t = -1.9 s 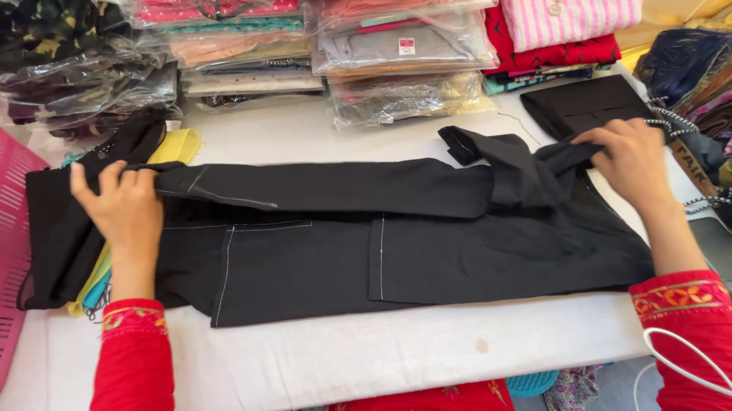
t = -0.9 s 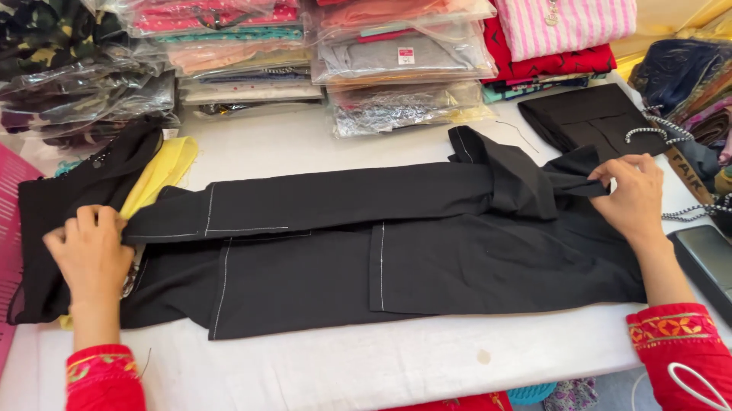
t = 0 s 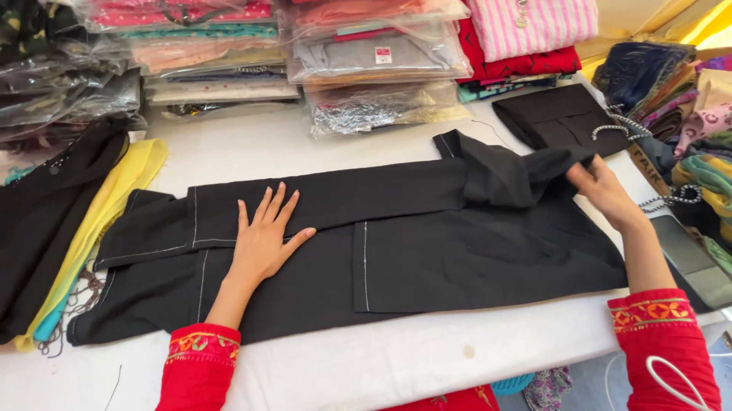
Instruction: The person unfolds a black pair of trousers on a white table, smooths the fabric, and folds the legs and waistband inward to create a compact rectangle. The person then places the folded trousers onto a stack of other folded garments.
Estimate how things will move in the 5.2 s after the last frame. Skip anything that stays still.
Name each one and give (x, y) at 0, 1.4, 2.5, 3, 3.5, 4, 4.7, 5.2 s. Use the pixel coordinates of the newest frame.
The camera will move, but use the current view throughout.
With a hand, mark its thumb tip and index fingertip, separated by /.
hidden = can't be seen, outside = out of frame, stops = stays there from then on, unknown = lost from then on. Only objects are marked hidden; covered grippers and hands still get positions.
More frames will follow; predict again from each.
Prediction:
left hand: (313, 232)/(294, 191) (309, 222)/(300, 191) (367, 263)/(376, 275) (393, 237)/(393, 211) (404, 248)/(394, 233) (369, 202)/(333, 173) (403, 230)/(406, 184) (416, 255)/(401, 200)
right hand: (573, 174)/(572, 153) (568, 173)/(566, 160) (542, 187)/(530, 178) (537, 205)/(531, 184) (544, 197)/(544, 171) (555, 192)/(556, 168) (561, 185)/(572, 159) (531, 199)/(544, 162)

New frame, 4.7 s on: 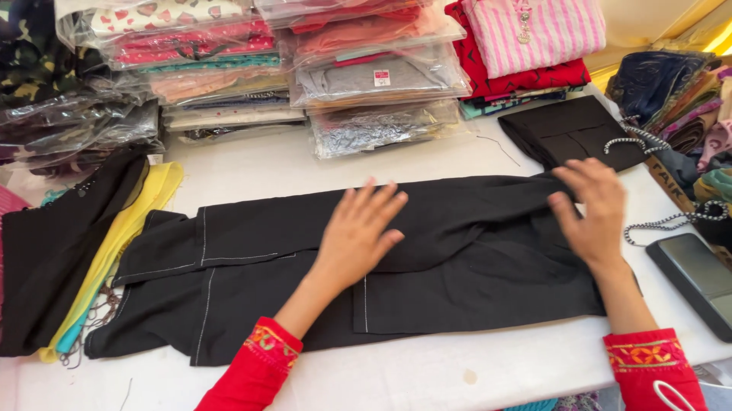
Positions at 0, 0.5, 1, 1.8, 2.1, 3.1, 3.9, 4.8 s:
left hand: (399, 240)/(399, 196) (414, 265)/(399, 211) (446, 313)/(454, 261) (357, 269)/(338, 229) (166, 264)/(132, 250) (96, 238)/(109, 224) (136, 225)/(122, 224) (56, 334)/(18, 347)
right hand: (560, 194)/(567, 168) (530, 209)/(542, 172) (549, 233)/(555, 191) (467, 243)/(464, 207) (455, 253)/(451, 216) stops

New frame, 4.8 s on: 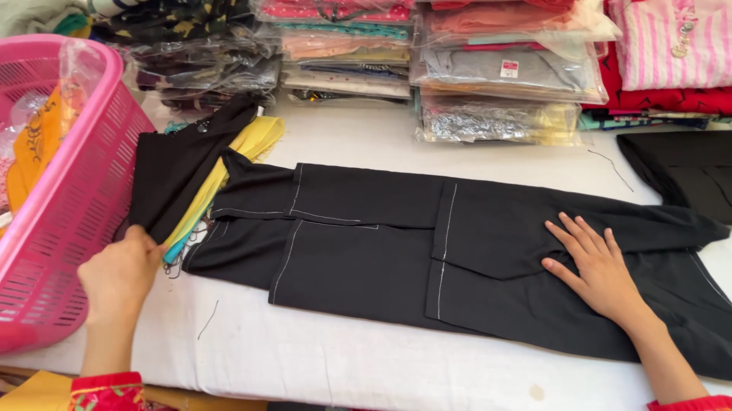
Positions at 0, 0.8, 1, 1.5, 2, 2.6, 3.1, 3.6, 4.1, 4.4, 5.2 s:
black garment with white stitching: (444, 253) (444, 252) (442, 251) (440, 250) (444, 251) (440, 249) (460, 252) (489, 258) (493, 259) (499, 264) (497, 262)
left hand: (165, 247)/(137, 250) (238, 176)/(216, 187) (235, 181)/(217, 187) (272, 187)/(262, 175) (227, 186)/(219, 192) (229, 207)/(202, 217) (280, 189)/(265, 179) outside (378, 283)/(384, 240) (391, 301)/(397, 246) (385, 233)/(382, 197)

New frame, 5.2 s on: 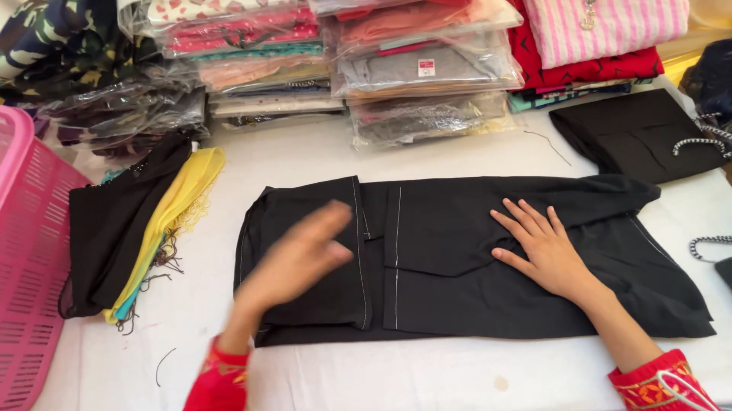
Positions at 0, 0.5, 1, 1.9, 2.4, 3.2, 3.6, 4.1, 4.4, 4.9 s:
black garment with white stitching: (457, 258) (454, 257) (492, 256) (517, 258) (526, 254) (467, 248) (480, 245) (479, 260) stops
left hand: (338, 249)/(333, 214) (266, 241)/(265, 236) (383, 224)/(357, 186) (424, 300)/(416, 258) (398, 234)/(386, 221) (493, 244)/(494, 223) (485, 345)/(497, 296) (437, 223)/(426, 186) (408, 207)/(390, 172) (404, 223)/(379, 212)
right hand: (496, 257)/(496, 214) (492, 254)/(493, 211) (495, 256)/(499, 210) (470, 285)/(466, 234) (466, 283)/(463, 234) (510, 198)/(485, 205) (526, 222)/(534, 193) (461, 219)/(467, 182) (477, 215)/(478, 181) (479, 215)/(478, 183)

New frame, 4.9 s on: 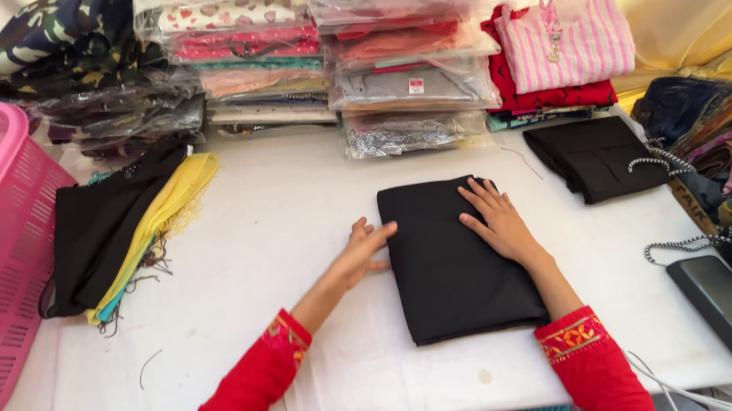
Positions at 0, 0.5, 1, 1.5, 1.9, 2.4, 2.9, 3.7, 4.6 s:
black garment with white stitching: (460, 258) (458, 254) (314, 167) (413, 247) (411, 244) (419, 244) (423, 242) (420, 243) (415, 242)
left hand: (393, 225)/(365, 216) (418, 227)/(379, 209) (364, 146)/(350, 77) (562, 409)/(562, 402) (434, 302)/(435, 299) (336, 222)/(335, 219) (342, 230)/(337, 225) (301, 216)/(309, 206) (340, 230)/(302, 229)
right hand: (463, 219)/(462, 189) (464, 217)/(463, 189) (513, 182)/(501, 176) (518, 183)/(507, 180) (492, 193)/(489, 186) (411, 287)/(397, 239) (411, 288)/(397, 241) (410, 290)/(396, 241) (484, 195)/(484, 187)

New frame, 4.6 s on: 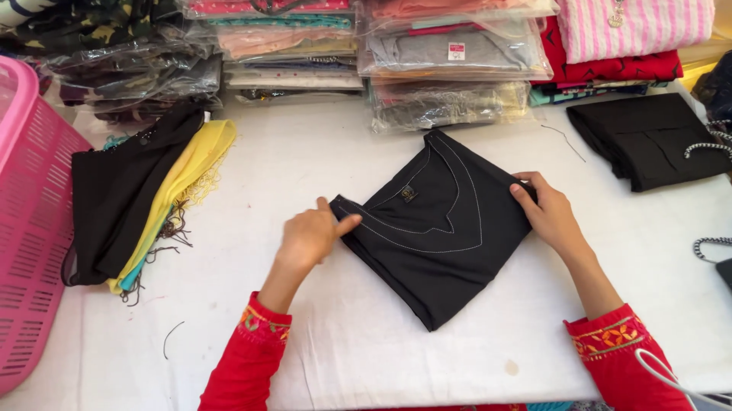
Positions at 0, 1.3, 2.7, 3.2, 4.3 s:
black garment with white stitching: (435, 228) (440, 225) (662, 170) outside (626, 5)
left hand: (357, 214)/(317, 211) (373, 231)/(348, 202) (586, 182)/(583, 145) (561, 18)/outside (557, 227)/(565, 183)
right hand: (514, 184)/(515, 175) (494, 222)/(513, 201) (718, 195)/outside (686, 3)/outside (639, 67)/(653, 54)

